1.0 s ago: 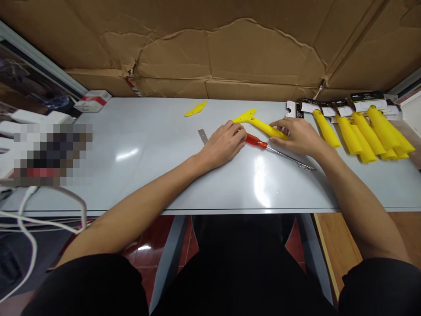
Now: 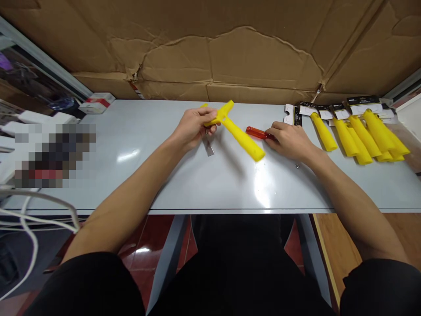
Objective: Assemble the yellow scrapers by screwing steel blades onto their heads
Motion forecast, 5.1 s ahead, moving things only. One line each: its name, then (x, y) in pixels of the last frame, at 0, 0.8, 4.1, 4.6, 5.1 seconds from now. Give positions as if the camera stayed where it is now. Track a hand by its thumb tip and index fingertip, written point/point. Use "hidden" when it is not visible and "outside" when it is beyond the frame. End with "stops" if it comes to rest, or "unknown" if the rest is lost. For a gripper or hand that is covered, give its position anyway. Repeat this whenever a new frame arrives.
yellow scraper handle: (237, 132) (249, 158) stops
red-handled screwdriver: (268, 137) hidden outside (373, 99) (315, 108)
small yellow clamp plate: (204, 106) (204, 106) (204, 106) (212, 115) (218, 121)
left hand: (219, 115)/(221, 117) (244, 137)/(248, 134) unknown

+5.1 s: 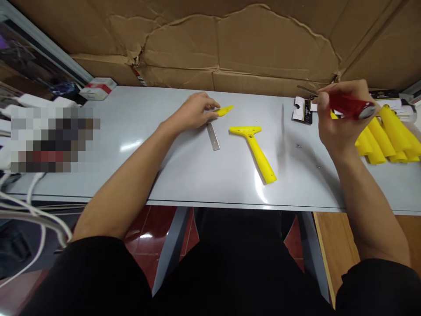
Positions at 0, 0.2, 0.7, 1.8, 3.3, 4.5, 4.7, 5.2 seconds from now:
red-handled screwdriver: (332, 100) (291, 123) (276, 139) (270, 139) stops
steel scraper blade: (212, 136) (212, 137) (230, 104) (264, 118) (267, 123) (267, 129) (267, 127) (271, 131)
left hand: (217, 114)/(219, 109) (215, 134)/(217, 127) (231, 119)/(221, 111) (249, 119)/(242, 113) (256, 128)/(250, 129) (255, 135)/(253, 136) (254, 136)/(253, 137) (254, 142)/(257, 143)
right hand: (318, 99)/(321, 96) (292, 122)/(285, 122) (283, 139)/(271, 139) (290, 123)/(286, 116) (280, 127)/(279, 122) (275, 125)/(280, 131) (276, 125)/(278, 129) (276, 129)/(280, 131)

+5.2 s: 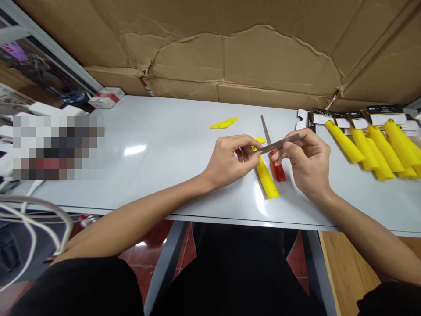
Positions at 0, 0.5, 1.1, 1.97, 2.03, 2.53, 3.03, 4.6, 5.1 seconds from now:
yellow scraper handle: (264, 172) (264, 172) (251, 165) (239, 243) (246, 247) (235, 238) (230, 234) (256, 152) (253, 149)
steel scraper blade: (276, 145) (273, 153) (297, 126) (286, 132) (289, 130) (287, 132) (285, 135) (294, 126) (270, 147)
left hand: (258, 155)/(261, 156) (263, 167)/(265, 171) (253, 155)/(248, 151) (269, 202)/(277, 201) (277, 261)/(286, 236) (228, 232)/(235, 235) outside (290, 127)/(285, 126) (284, 143)/(260, 150)
right hand: (281, 143)/(285, 144) (271, 167)/(268, 164) (291, 128)/(296, 125) (281, 135)/(288, 131) (284, 133)/(290, 129) (283, 134)/(286, 130) (285, 136)/(278, 132) (291, 129)/(290, 126) (264, 153)/(271, 150)

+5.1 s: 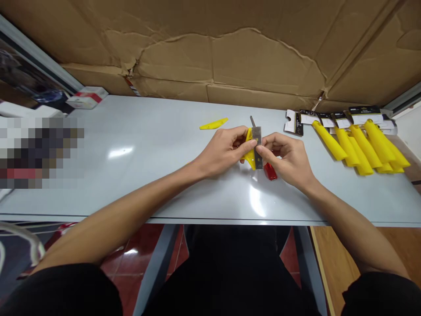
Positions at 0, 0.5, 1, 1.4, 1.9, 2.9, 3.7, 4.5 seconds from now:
yellow scraper handle: (241, 149) (221, 147) (207, 139) (219, 131) (209, 135) (199, 138) (209, 146) (218, 160)
steel scraper blade: (257, 147) (247, 127) (230, 105) (238, 112) (231, 105) (221, 99) (238, 119) (246, 131)
small yellow clamp plate: (214, 125) hidden hidden hidden hidden (222, 138) (252, 125) (254, 137)
left hand: (270, 143)/(248, 150) (258, 117)/(242, 130) (236, 91)/(223, 112) (244, 103)/(235, 119) (241, 99)/(228, 114) (240, 100)/(225, 108) (245, 125)/(239, 126) (251, 146)/(251, 146)
right hand: (252, 153)/(259, 150) (265, 138)/(259, 139) (220, 127)/(219, 130) (238, 132)/(253, 135) (228, 123)/(244, 131) (230, 137)/(226, 137) (254, 124)/(251, 126) (253, 140)/(253, 128)

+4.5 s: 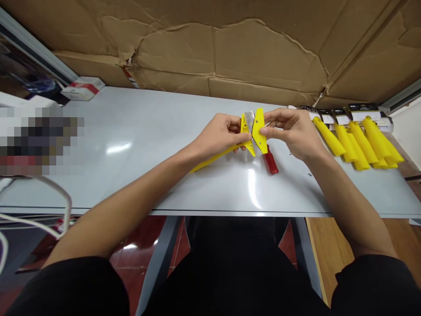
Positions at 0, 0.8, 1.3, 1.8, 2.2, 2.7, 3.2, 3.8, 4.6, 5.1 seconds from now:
yellow scraper handle: (222, 154) (229, 148) (235, 138) (234, 143) (233, 134) (217, 138) (214, 143) (210, 141) (211, 143) (213, 144)
steel scraper blade: (251, 125) (260, 133) (263, 128) (264, 129) (260, 123) (257, 152) (258, 156) (259, 150) (259, 151) (260, 155)
small yellow clamp plate: (259, 131) (254, 132) (255, 129) (257, 130) (254, 123) (253, 153) (252, 155) (252, 150) (251, 152) (253, 155)
small screw: (310, 174) (310, 174) (310, 174) (310, 174) (310, 174) (311, 176) (260, 140) hidden hidden hidden
left hand: (255, 140)/(254, 140) (265, 145)/(253, 144) (258, 139)/(241, 148) (270, 139)/(251, 147) (260, 135)/(248, 125) (243, 152)/(240, 161) (244, 161)/(240, 171) (241, 157)/(239, 163) stops
right hand: (258, 134)/(257, 122) (253, 139)/(254, 126) (256, 137)/(257, 125) (256, 132)/(255, 130) (287, 121)/(282, 128) (307, 178)/(311, 181) (260, 142)/(261, 141) (263, 142)/(262, 143) (256, 142)/(259, 148) (254, 147)/(258, 150)

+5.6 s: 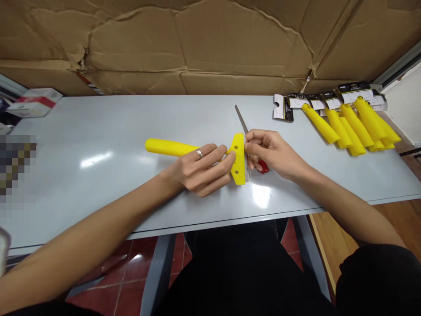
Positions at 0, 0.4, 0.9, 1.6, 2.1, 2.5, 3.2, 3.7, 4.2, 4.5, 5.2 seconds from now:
yellow scraper handle: (192, 151) (195, 150) (203, 130) (197, 174) (197, 168) (206, 152) (209, 155) (185, 157) (185, 159) (185, 159) (201, 159)
steel scraper blade: (247, 159) (245, 150) (247, 151) (244, 136) (234, 142) (228, 144) (227, 143) (211, 125) (213, 126) (213, 126) (226, 142)
small yellow clamp plate: (238, 159) (239, 149) (239, 149) (239, 149) hidden hidden hidden (243, 153) (252, 130) (265, 132) (261, 144)
left hand: (229, 166)/(221, 171) (220, 144)/(226, 141) (230, 145)/(216, 125) (236, 161)/(239, 157) (236, 150)/(233, 151) (237, 147)/(225, 147) (240, 148)/(225, 151) (222, 123)/(215, 127) (221, 129)/(216, 128) (220, 129)/(216, 128) (229, 144)/(228, 145)
right hand: (234, 144)/(241, 150) (237, 137)/(251, 143) (241, 137)/(249, 143) (249, 135)/(242, 136) (234, 152)/(234, 132) (229, 156)/(237, 158) (228, 160)/(242, 167) (241, 158)/(248, 155) (257, 130)/(259, 136) (265, 132)/(269, 137) (249, 155)/(267, 149)

